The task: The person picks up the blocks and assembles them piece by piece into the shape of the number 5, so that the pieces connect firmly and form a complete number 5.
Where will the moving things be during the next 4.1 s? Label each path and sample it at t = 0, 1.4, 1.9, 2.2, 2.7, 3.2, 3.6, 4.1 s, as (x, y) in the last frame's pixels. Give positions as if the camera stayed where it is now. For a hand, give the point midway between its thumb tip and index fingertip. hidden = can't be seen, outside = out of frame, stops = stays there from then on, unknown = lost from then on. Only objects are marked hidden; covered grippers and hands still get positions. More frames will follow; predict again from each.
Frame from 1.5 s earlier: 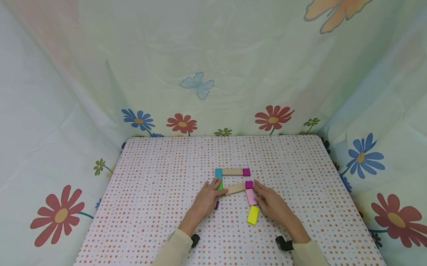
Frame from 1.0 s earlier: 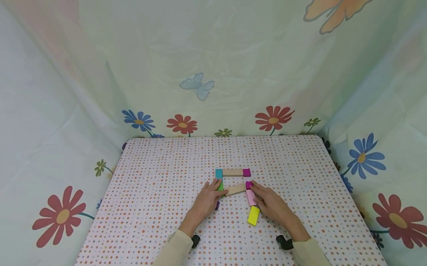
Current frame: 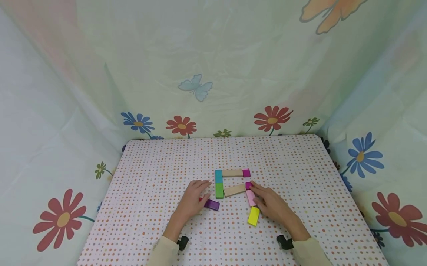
purple rectangular block: (212, 205) (210, 203) (225, 217) (232, 229) (233, 229) (241, 231) (243, 231) (244, 230)
left hand: (220, 189) (217, 202) (232, 217) (240, 229) (240, 232) (247, 235) (249, 234) (251, 234)

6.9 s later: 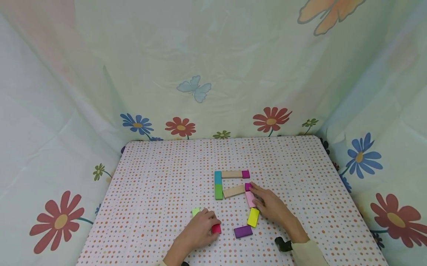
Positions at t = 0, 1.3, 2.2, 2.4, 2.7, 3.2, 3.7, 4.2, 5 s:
hot pink cube block: (216, 229) (228, 234) stops
light green cube block: (195, 211) (195, 211) (195, 211) (195, 211) (196, 213) (196, 212) (204, 219) (214, 229) (218, 233)
left hand: (229, 229) (238, 233) (221, 215) (213, 211) (210, 213) (208, 214) (217, 221) (226, 231) (232, 235)

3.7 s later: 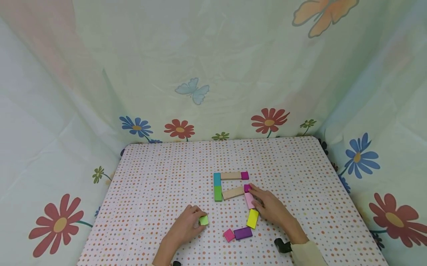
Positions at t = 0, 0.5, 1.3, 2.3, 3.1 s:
light green cube block: (204, 220) (213, 231) (217, 235) stops
left hand: (216, 222) (225, 233) (231, 237) (232, 234) (223, 217)

